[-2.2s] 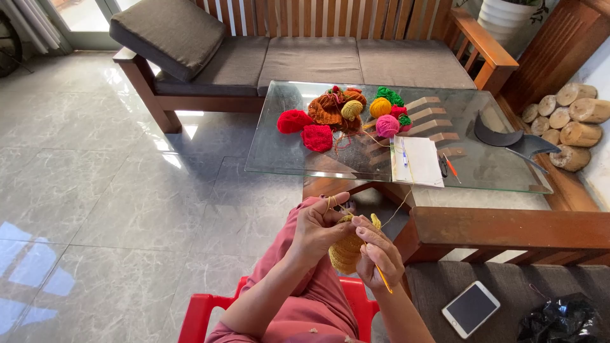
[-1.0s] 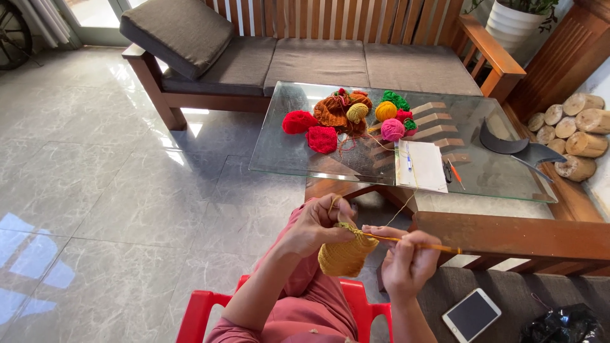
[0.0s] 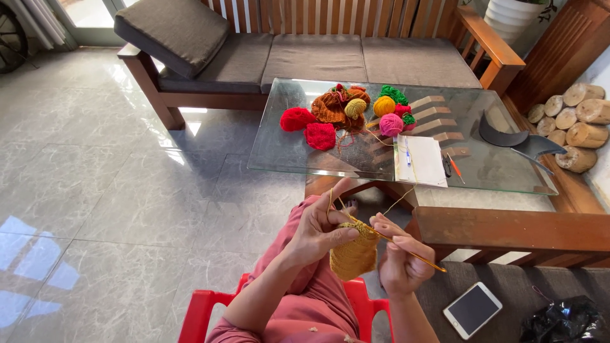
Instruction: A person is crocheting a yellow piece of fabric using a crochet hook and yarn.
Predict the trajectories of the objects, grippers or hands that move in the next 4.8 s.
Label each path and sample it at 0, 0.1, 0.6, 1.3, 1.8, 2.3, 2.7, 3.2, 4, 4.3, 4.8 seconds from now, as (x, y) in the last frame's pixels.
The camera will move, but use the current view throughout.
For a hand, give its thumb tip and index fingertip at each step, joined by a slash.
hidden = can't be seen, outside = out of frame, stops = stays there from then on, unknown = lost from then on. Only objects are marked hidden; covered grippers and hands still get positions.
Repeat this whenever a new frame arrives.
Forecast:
yellow crocheted fabric: (354, 253) (350, 254) (350, 263) (384, 267) (369, 265) (367, 256) (369, 251) (355, 253) (359, 255) (357, 252) (345, 276)
golden-orange crochet hook: (395, 243) (403, 246) (408, 235) (429, 227) (417, 238) (417, 251) (414, 246) (381, 244) (390, 239) (406, 245) (410, 252)
left hand: (355, 231)/(347, 179) (355, 232)/(351, 183) (354, 234)/(363, 197) (336, 241)/(321, 250) (341, 221)/(326, 236) (363, 243)/(325, 166) (337, 218)/(336, 231) (368, 229)/(336, 175) (362, 231)/(343, 179) (360, 228)/(335, 174) (347, 236)/(360, 196)
right hand: (395, 243)/(399, 242) (399, 245)/(407, 245) (414, 235)/(413, 231) (435, 227)/(434, 225) (419, 238)/(419, 236) (403, 244)/(408, 244) (408, 245)/(414, 243) (378, 243)/(384, 244) (385, 235)/(390, 236) (400, 243)/(408, 243) (407, 251)/(414, 250)

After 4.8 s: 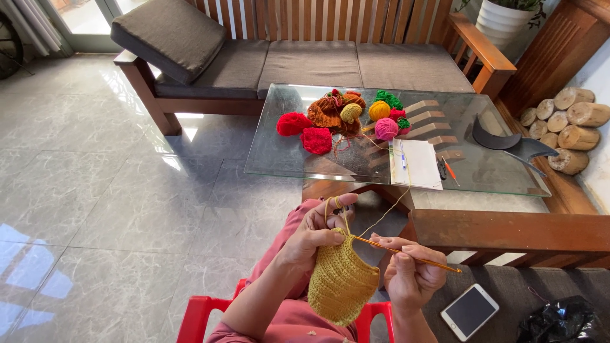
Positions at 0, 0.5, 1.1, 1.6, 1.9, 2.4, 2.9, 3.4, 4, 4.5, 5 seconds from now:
yellow crocheted fabric: (341, 279) (341, 277) (357, 269) (343, 286) (355, 253) (355, 265) (347, 263) (344, 264) (346, 261) (345, 255) (339, 259)
golden-orange crochet hook: (405, 254) (403, 260) (398, 251) (411, 258) (398, 243) (392, 250) (406, 234) (410, 236) (393, 258) (362, 241) (400, 232)
left hand: (343, 239)/(355, 199) (349, 238)/(347, 187) (357, 238)/(337, 188) (346, 242)/(355, 197) (367, 241)/(361, 207) (356, 233)/(354, 201) (354, 239)/(358, 209) (351, 238)/(356, 212) (355, 235)/(354, 207) (348, 226)/(339, 190) (350, 234)/(343, 221)
right hand: (402, 253)/(409, 252) (399, 259)/(407, 260) (395, 252)/(408, 253) (407, 258)/(418, 258) (393, 242)/(404, 243) (389, 249)/(388, 255) (411, 235)/(405, 232) (411, 237)/(408, 235) (391, 257)/(393, 259) (359, 243)/(359, 240) (401, 231)/(401, 233)

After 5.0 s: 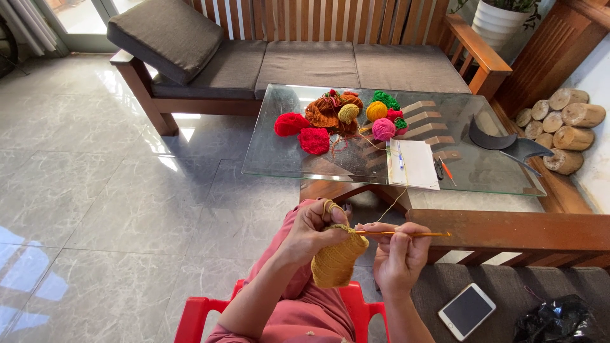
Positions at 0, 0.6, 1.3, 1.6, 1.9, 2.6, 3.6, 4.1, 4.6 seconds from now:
yellow crocheted fabric: (337, 260) (347, 249) (335, 266) (339, 281) (351, 265) (339, 259) (354, 260) (369, 253) (364, 255)
golden-orange crochet hook: (398, 233) (366, 243) (405, 251) (400, 239) (375, 241) (397, 248) (393, 245) (411, 256) (401, 262)
left hand: (348, 235)/(341, 222) (359, 231)/(327, 181) (349, 238)/(350, 189) (347, 244)/(359, 201) (363, 241)/(345, 190) (346, 229)/(346, 193) (356, 247)/(359, 203) (320, 212)/(346, 203) (322, 213)/(357, 210)
right hand: (400, 232)/(399, 234) (362, 244)/(364, 244) (404, 248)/(407, 249) (407, 240)/(404, 235) (376, 244)/(381, 244) (396, 247)/(401, 248) (391, 242)/(387, 244) (411, 258)/(417, 260) (404, 261)/(405, 266)

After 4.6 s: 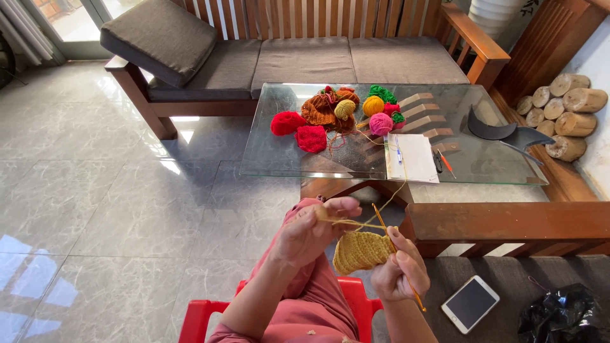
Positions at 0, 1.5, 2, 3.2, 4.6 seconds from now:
yellow crocheted fabric: (361, 252) (338, 257) (346, 261) (335, 245) (344, 268)
golden-orange crochet hook: (398, 257) (405, 236) (384, 254) (395, 247) (378, 228)
left hand: (316, 211)/(351, 207) (347, 239)/(352, 199) (357, 229)/(342, 189) (343, 224)/(345, 219) (350, 256)/(343, 180)
right hand: (401, 256)/(402, 261) (405, 236)/(404, 235) (376, 252)/(380, 250) (388, 242)/(391, 241) (381, 229)/(381, 226)

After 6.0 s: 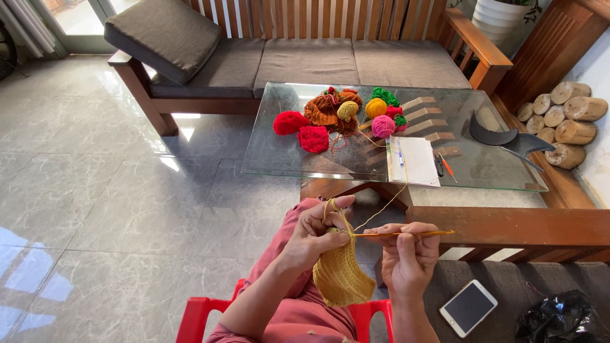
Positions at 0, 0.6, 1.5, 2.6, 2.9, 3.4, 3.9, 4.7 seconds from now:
yellow crocheted fabric: (340, 272) (345, 264) (331, 283) (341, 275) (347, 270) (348, 261) (343, 278) (356, 268)
golden-orange crochet hook: (402, 233) (371, 246) (399, 245) (404, 255) (407, 254) (408, 254) (410, 258) (398, 228)
left hand: (348, 235)/(353, 202) (359, 235)/(346, 191) (340, 243)/(352, 216) (345, 239)/(355, 214) (350, 234)/(350, 220) (355, 238)/(351, 197) (344, 240)/(352, 212) (351, 233)/(355, 228)
right hand: (406, 235)/(404, 232) (368, 244)/(372, 246) (400, 245)/(404, 244) (399, 254)/(405, 253) (401, 253)/(412, 255) (400, 252)/(412, 253) (406, 258)/(418, 260) (394, 229)/(396, 228)

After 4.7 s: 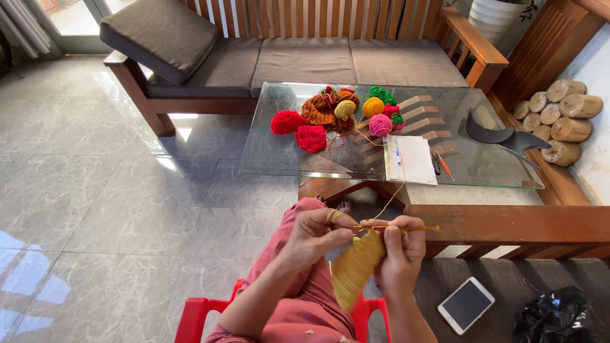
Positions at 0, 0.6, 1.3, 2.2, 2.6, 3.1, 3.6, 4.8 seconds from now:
yellow crocheted fabric: (356, 268) (391, 278) (366, 253) (348, 262) (338, 263) (344, 267) (346, 267) (339, 254)
golden-orange crochet hook: (396, 228) (423, 232) (402, 254) (402, 232) (406, 233) (394, 251) stops
left hand: (350, 233)/(354, 228) (326, 216)/(321, 227) (374, 240)/(334, 179) (365, 246)/(346, 186) (358, 244)/(342, 186) (360, 241)/(328, 179) (363, 250)/(341, 184) (344, 235)/(352, 230)
right hand: (392, 228)/(395, 227) (425, 231)/(429, 225) (400, 249)/(407, 254) (411, 233)/(408, 230) (410, 233)/(407, 231) (389, 253)/(392, 246) (384, 249)/(385, 252) (389, 249)/(390, 246)

